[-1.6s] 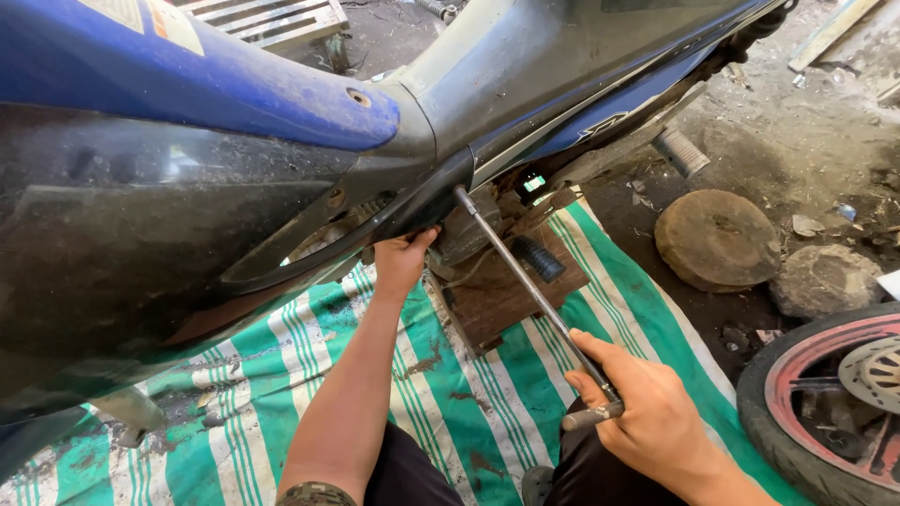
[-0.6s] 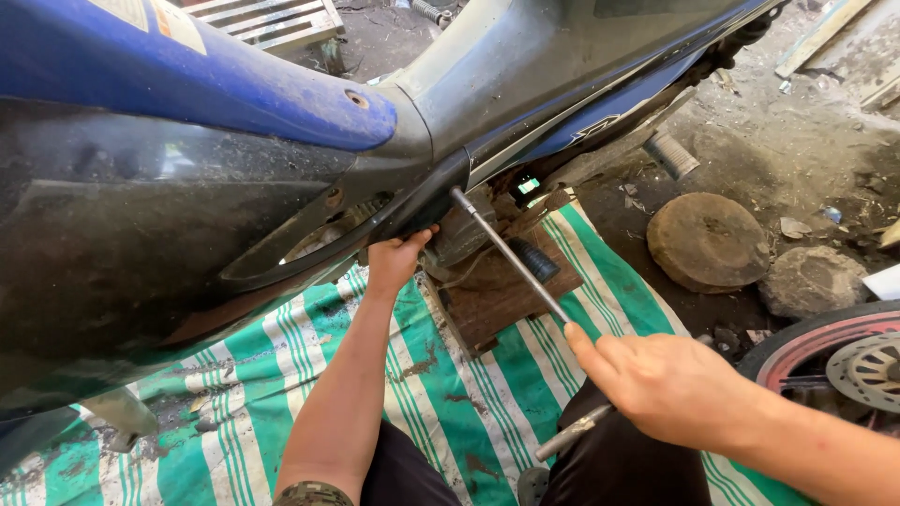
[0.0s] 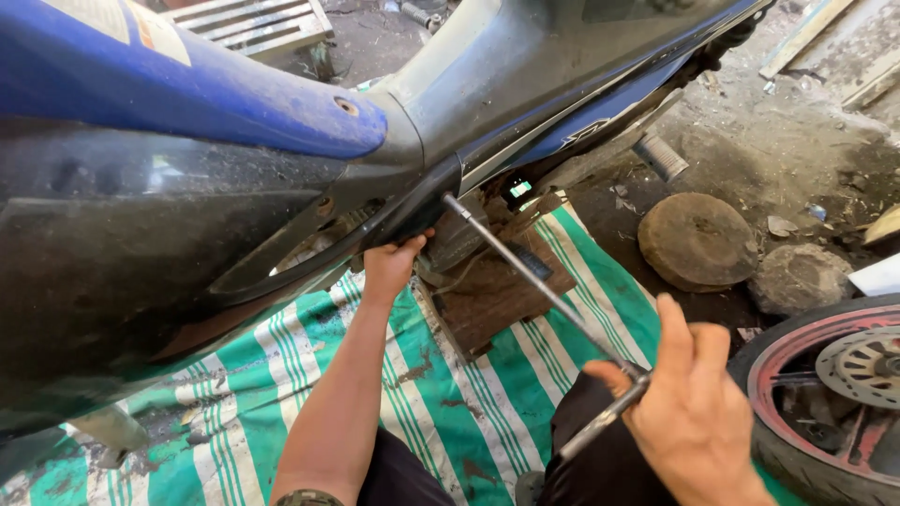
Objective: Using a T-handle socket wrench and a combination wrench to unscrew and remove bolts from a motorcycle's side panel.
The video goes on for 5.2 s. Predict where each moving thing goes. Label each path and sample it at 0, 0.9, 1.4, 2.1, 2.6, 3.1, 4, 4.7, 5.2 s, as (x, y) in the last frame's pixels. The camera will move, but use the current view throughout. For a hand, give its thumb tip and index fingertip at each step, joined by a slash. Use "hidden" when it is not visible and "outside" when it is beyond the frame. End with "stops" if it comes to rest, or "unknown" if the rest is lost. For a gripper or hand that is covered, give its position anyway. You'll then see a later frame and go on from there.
T-handle socket wrench: (546, 291) (543, 299) (550, 275) (573, 261) (555, 276) (537, 291) (539, 284) (560, 275) (553, 275)
left hand: (419, 240)/(422, 229) (429, 224)/(426, 219) (424, 223)/(424, 221) (428, 220)/(427, 216) stops
right hand: (590, 359)/(677, 294) (637, 344)/(634, 318) (581, 342)/(638, 293) (710, 311)/(722, 309) (641, 358)/(633, 312) (656, 369)/(636, 293) (622, 376)/(635, 333) (678, 400)/(661, 351) (655, 376)/(655, 376)

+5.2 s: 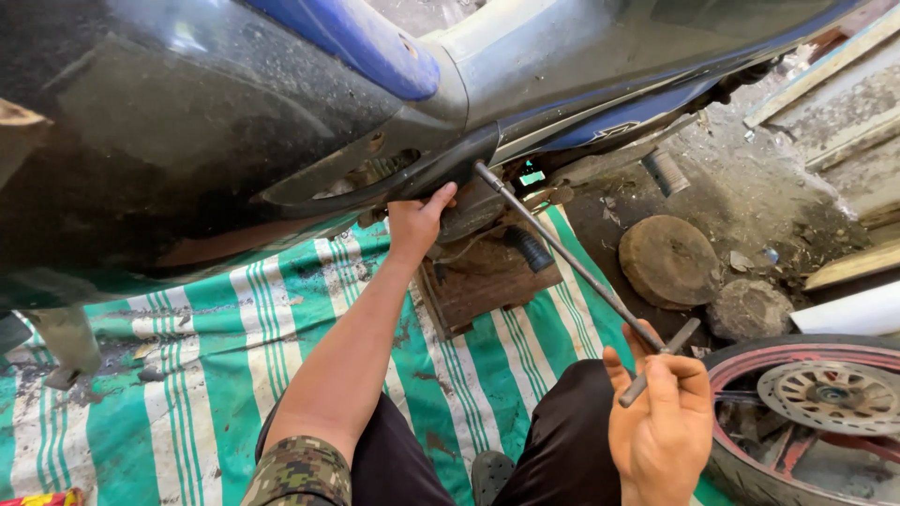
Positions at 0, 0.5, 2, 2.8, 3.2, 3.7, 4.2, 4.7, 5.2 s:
T-handle socket wrench: (572, 261) (565, 260) (535, 276) (522, 282) (523, 283) (523, 283) (513, 286) (555, 396) (607, 372)
left hand: (450, 187)/(448, 188) (447, 187)/(447, 186) (449, 203)/(454, 207) (418, 219)/(446, 198) (427, 220)/(446, 193) (426, 210)/(438, 215) (424, 206)/(437, 200) (430, 206)/(440, 194) (430, 204)/(436, 185)
right hand: (658, 366)/(659, 366) (649, 381)/(714, 302) (622, 411)/(583, 370) (610, 402)/(592, 378) (608, 401)/(594, 375) (607, 399)/(594, 378) (589, 402)/(575, 385) (593, 429)/(614, 420) (636, 402)/(627, 417)

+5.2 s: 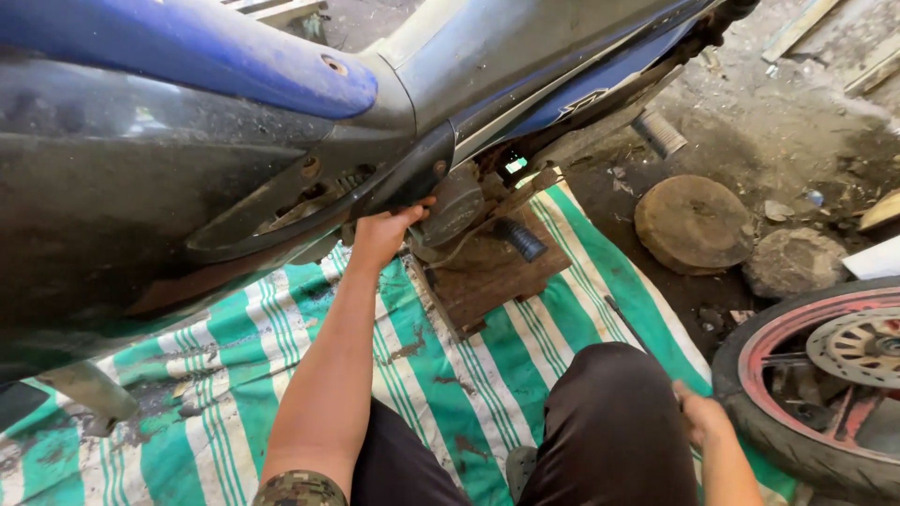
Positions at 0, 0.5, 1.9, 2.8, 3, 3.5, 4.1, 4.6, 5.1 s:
T-handle socket wrench: (647, 351) hidden (606, 287) stops
small combination wrench: hidden hidden (443, 227) (449, 190) (451, 187) (456, 181) stops
left hand: (417, 211)/(421, 192) (407, 216)/(407, 226) (452, 242)/(446, 233) (389, 225)/(400, 197) (391, 215)/(402, 194) (399, 209)/(407, 193) (402, 200)/(412, 187) stops
right hand: (678, 380)/(672, 397) (535, 230)/(512, 192) (452, 252)/(446, 250) (470, 188)/(466, 186) (468, 186)/(463, 182) (471, 180)/(467, 176) (470, 176)/(466, 175) (467, 167)/(467, 167) (470, 177)/(465, 171)

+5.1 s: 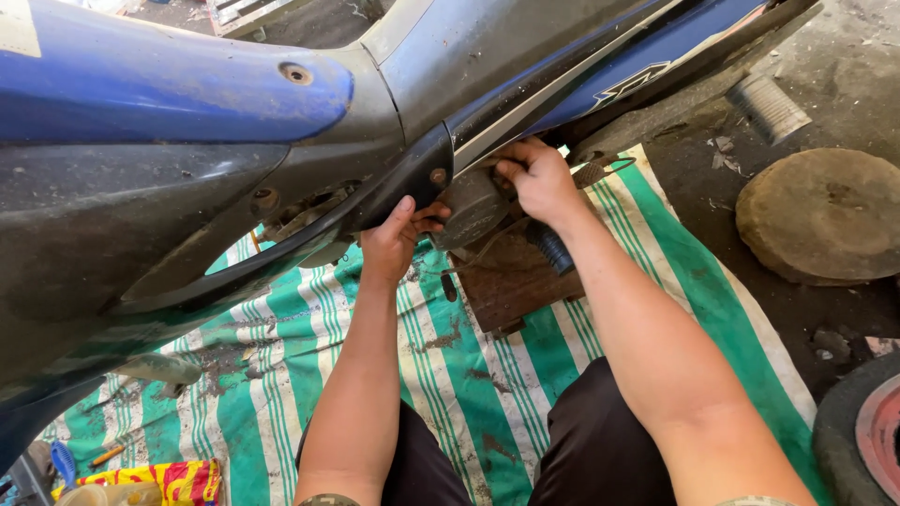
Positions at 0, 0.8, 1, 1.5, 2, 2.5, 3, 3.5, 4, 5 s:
right hand: (500, 164)/(494, 157) (494, 168)/(493, 158) (495, 159)/(502, 147) (500, 144)/(503, 137) (501, 145)/(512, 133) (501, 150)/(507, 148) (492, 152)/(502, 153) (501, 150)/(506, 147) (493, 152)/(504, 148) (474, 165)/(495, 155)

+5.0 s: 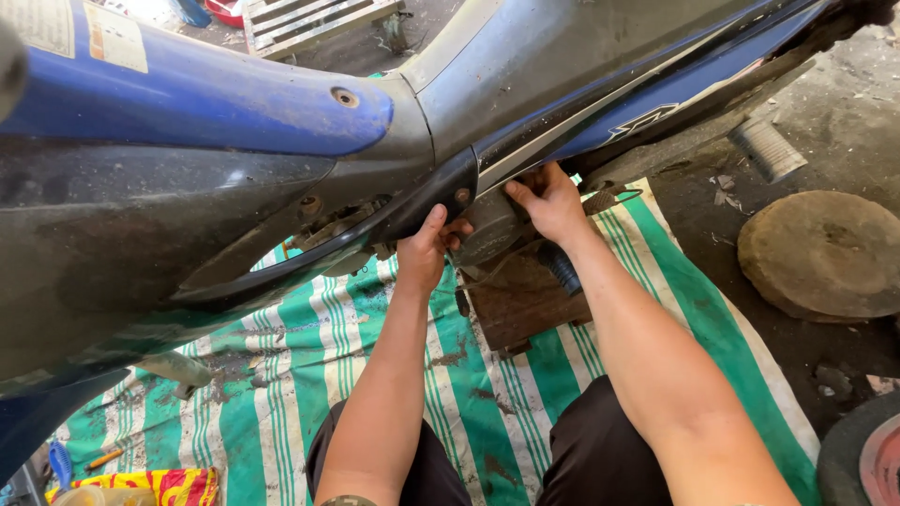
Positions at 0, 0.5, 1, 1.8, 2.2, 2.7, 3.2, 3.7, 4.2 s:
small combination wrench: hidden hidden (512, 183) (517, 235) (457, 283) (433, 264) (427, 249) (422, 236) (425, 235)
left hand: (440, 207)/(445, 194) (443, 205)/(447, 195) (444, 203)/(449, 195) (430, 215)/(445, 203) (439, 243)/(449, 233) (427, 286)/(424, 264) (413, 264)/(419, 256) (413, 245)/(417, 236) (418, 237)/(427, 236)
right hand: (499, 186)/(519, 178) (513, 184)/(517, 195) (526, 181)/(522, 176) (543, 258)/(534, 242) (449, 303)/(446, 295) (409, 296)/(405, 298) (457, 261)/(444, 255) (516, 203)/(512, 178) (509, 210)/(506, 179)

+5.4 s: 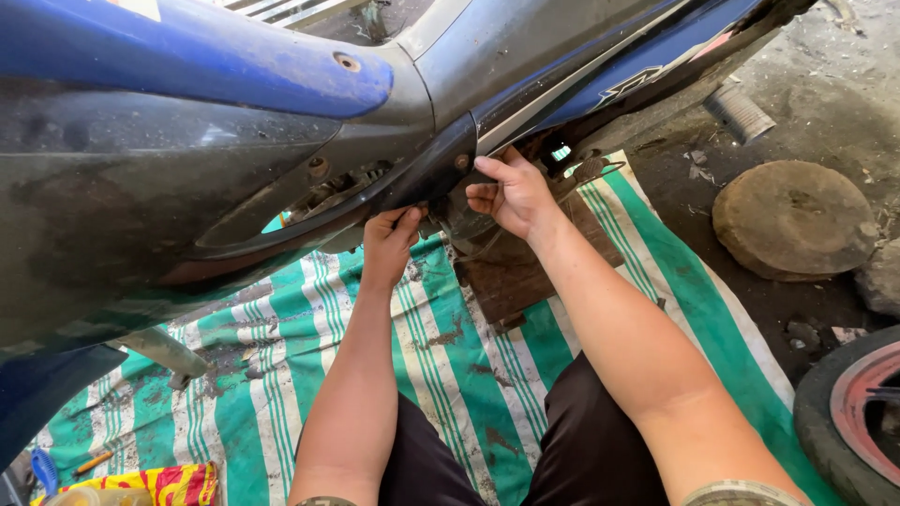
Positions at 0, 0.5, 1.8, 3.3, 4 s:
small combination wrench: (419, 207) (420, 215) (437, 191) (457, 195) (475, 185)
left hand: (414, 211)/(422, 203) (405, 229)/(412, 219) (424, 211)/(421, 209) (476, 223)/(468, 219) (464, 212)/(443, 175)
right hand: (480, 162)/(484, 146) (479, 170)/(482, 159) (466, 229)/(468, 224) (468, 202)/(463, 200) (485, 186)/(480, 195)

